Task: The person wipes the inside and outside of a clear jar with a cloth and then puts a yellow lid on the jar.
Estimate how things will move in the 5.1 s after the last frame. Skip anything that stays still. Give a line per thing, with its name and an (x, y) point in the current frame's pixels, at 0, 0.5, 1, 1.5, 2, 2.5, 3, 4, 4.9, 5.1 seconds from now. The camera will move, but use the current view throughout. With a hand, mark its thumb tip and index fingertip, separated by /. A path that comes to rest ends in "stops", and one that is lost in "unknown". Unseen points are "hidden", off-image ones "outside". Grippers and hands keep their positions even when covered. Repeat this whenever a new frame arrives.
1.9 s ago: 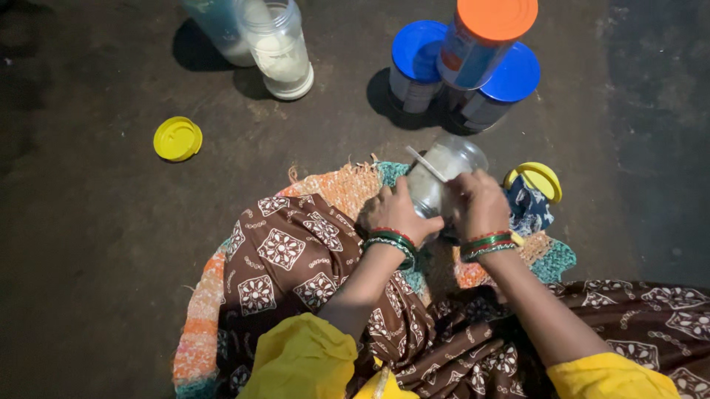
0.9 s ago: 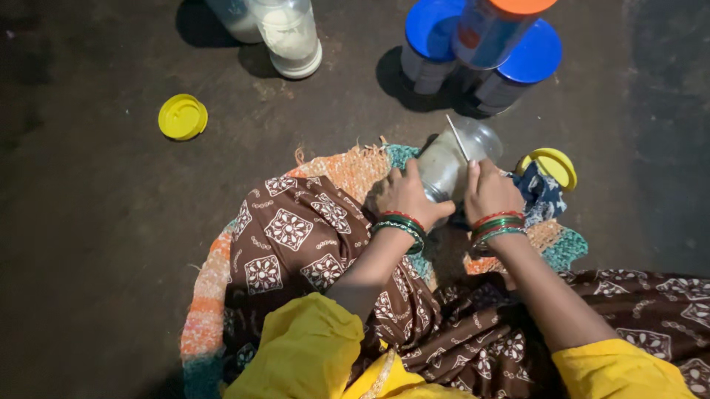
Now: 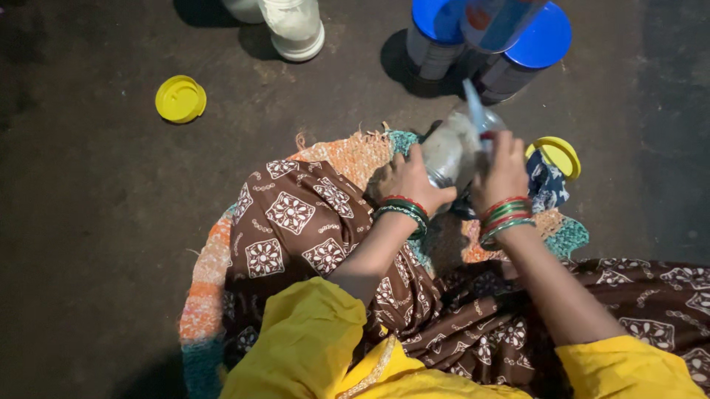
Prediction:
clear plastic jar: (458, 150) (461, 146) (462, 148) (466, 145) (466, 138) (466, 142) (465, 144) (459, 153) (449, 160) (451, 162)
knife with yellow handle: (485, 133) (469, 153) (472, 155) (484, 156) (469, 145) (477, 141) (454, 169) (474, 154) (458, 158) (453, 160)
left hand: (449, 196)/(416, 146) (452, 196)/(417, 147) (448, 196)/(417, 147) (456, 194)/(421, 141) (453, 190)/(418, 135) (461, 191)/(419, 139) (446, 193)/(419, 146) (451, 163)/(416, 134) (415, 129)/(413, 142) (416, 125)/(415, 155)
right hand: (482, 159)/(488, 136) (465, 161)/(467, 148) (471, 161)/(474, 147) (486, 150)/(491, 157) (472, 147)/(481, 172) (480, 139)/(498, 168) (455, 167)/(473, 196) (480, 150)/(475, 172) (463, 155)/(464, 177) (457, 156)/(457, 181)

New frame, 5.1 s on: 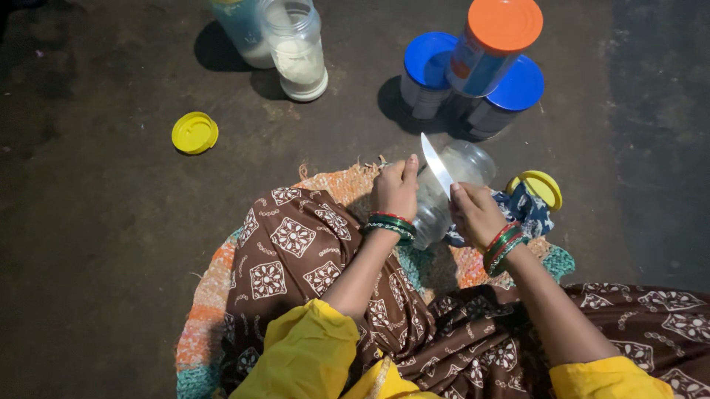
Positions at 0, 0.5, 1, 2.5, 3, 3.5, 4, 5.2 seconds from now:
clear plastic jar: (447, 191) (444, 192) (442, 194) (450, 174) (447, 172) (444, 173) (448, 170) (451, 171)
knife with yellow handle: (449, 188) (454, 185) (465, 179) (477, 176) (438, 194) (477, 178) (437, 198) (490, 175)
left hand: (414, 156)/(413, 183) (408, 166)/(371, 135) (398, 150)/(397, 154) (444, 214)/(413, 161) (435, 218)/(401, 167) (442, 217)/(404, 166) (430, 219)/(404, 171) (447, 220)/(417, 161)
right hand: (452, 185)/(454, 208) (458, 182)/(457, 206) (464, 181)/(464, 202) (478, 190)/(475, 158) (441, 205)/(433, 176) (476, 191)/(477, 161) (443, 213)/(430, 180) (490, 186)/(491, 157)

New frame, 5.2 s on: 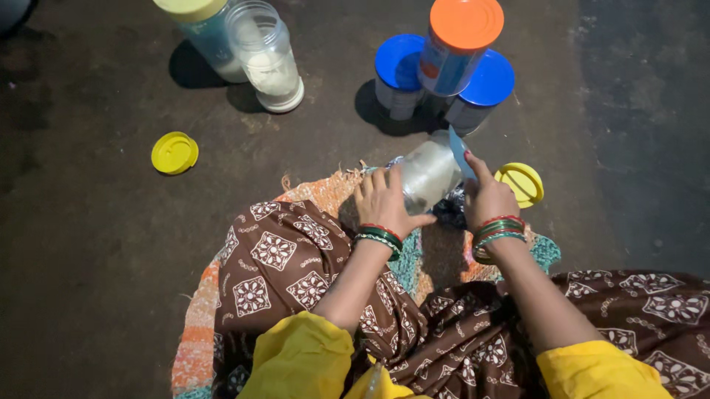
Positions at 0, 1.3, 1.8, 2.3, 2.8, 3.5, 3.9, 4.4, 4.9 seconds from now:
clear plastic jar: (429, 172) (438, 199) (436, 201) (436, 201) (438, 202) (442, 201) (445, 206) (462, 208) (468, 212)
knife with yellow handle: (468, 172) (459, 183) (461, 184) (463, 186) (471, 188) (478, 187) (488, 192) (510, 192) (510, 192)
navy patterned cloth: (453, 205) (409, 182) (399, 180) (397, 185) (400, 183) (398, 191) (415, 195) (415, 200) (401, 203)
left hand: (429, 220)/(395, 164) (397, 180)/(396, 183) (397, 183)/(380, 163) (376, 177)/(377, 173) (400, 182)/(386, 171) (385, 203)/(377, 190) (400, 206)/(422, 174) (377, 190)/(381, 194) (426, 229)/(435, 202)
right hand: (469, 183)/(468, 154) (440, 190)/(459, 164) (443, 195)/(463, 168) (445, 195)/(466, 169) (452, 196)/(472, 171) (462, 194)/(480, 170) (471, 196)/(489, 178) (477, 210)/(508, 179) (483, 218)/(513, 184)

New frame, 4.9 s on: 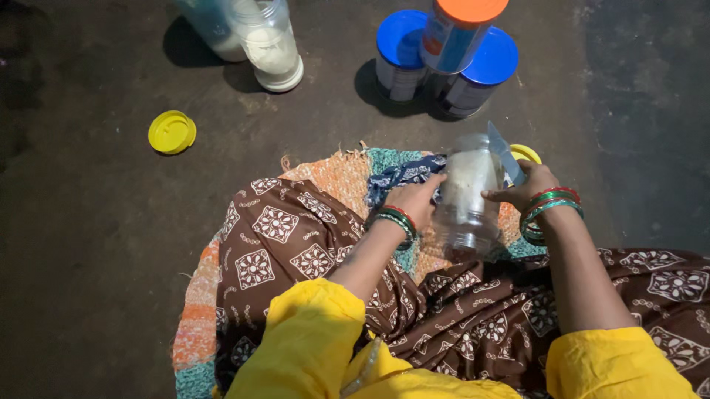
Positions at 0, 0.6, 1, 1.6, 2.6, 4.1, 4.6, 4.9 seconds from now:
clear plastic jar: (470, 194) (469, 190) (463, 161) (457, 145) (431, 148) stops
knife with yellow handle: (514, 174) (510, 170) (505, 161) (494, 164) (445, 154) (453, 163) (454, 160) (447, 164)
navy patterned cloth: (404, 178) (495, 162) stops
left hand: (428, 210)/(438, 182) (463, 198)/(434, 200) (460, 196)/(422, 175) (416, 149)/(419, 152) (435, 182)/(398, 146) (437, 195)/(400, 144) stops
right hand: (485, 199)/(516, 167) (481, 190)/(507, 158) (478, 167)/(504, 146) (476, 172)/(483, 160) (454, 174)/(447, 150) (457, 160)/(462, 168) (454, 161)/(462, 167) (445, 167)/(451, 169)

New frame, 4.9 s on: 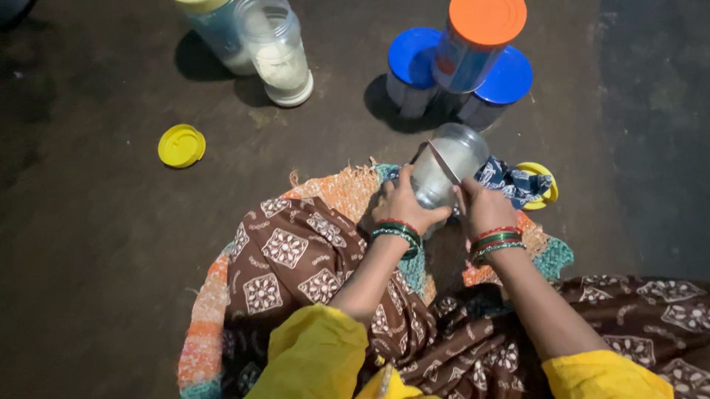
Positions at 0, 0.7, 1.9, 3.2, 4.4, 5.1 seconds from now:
knife with yellow handle: (457, 184) (476, 199) (479, 204) (476, 208) (473, 214) (483, 189)
right hand: (455, 187)/(461, 189) (493, 212)/(467, 190) (494, 209)/(471, 193) (489, 213)/(463, 193) (487, 223)/(461, 202) (492, 196)/(472, 177)

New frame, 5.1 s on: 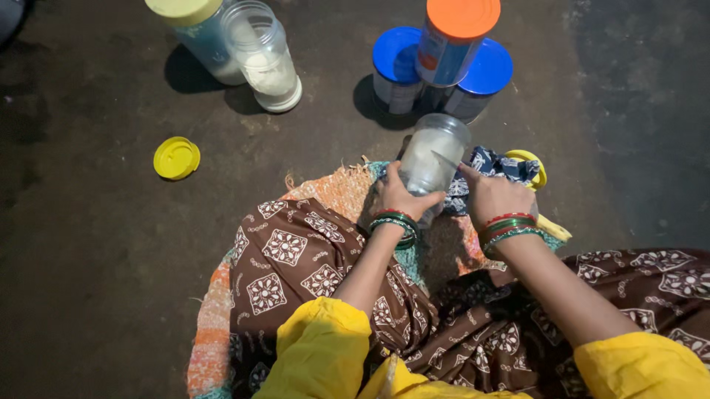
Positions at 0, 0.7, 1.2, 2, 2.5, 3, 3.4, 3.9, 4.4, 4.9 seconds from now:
clear plastic jar: (432, 160) (431, 162) (430, 159) (429, 158) (429, 157) (432, 158) (443, 160) (447, 167) stops
knife with yellow handle: (472, 176) (468, 177) (468, 181) (468, 194) (472, 181) (470, 179) (475, 173) (485, 173) (501, 168) (482, 167)
left hand: (442, 198)/(396, 159) (441, 204)/(396, 163) (439, 196)/(394, 159) (434, 197)/(391, 161) (437, 196)/(393, 160) (439, 195)/(392, 160) (445, 206)/(406, 156) (442, 219)/(414, 159) stops
right hand: (481, 183)/(461, 165) (479, 182)/(460, 164) (482, 191)/(461, 170) (481, 202)/(464, 183) (487, 188)/(467, 169) (477, 187)/(464, 170) (476, 184)/(470, 162) (488, 175)/(480, 165) (500, 176)/(498, 159) (488, 175)/(477, 159)

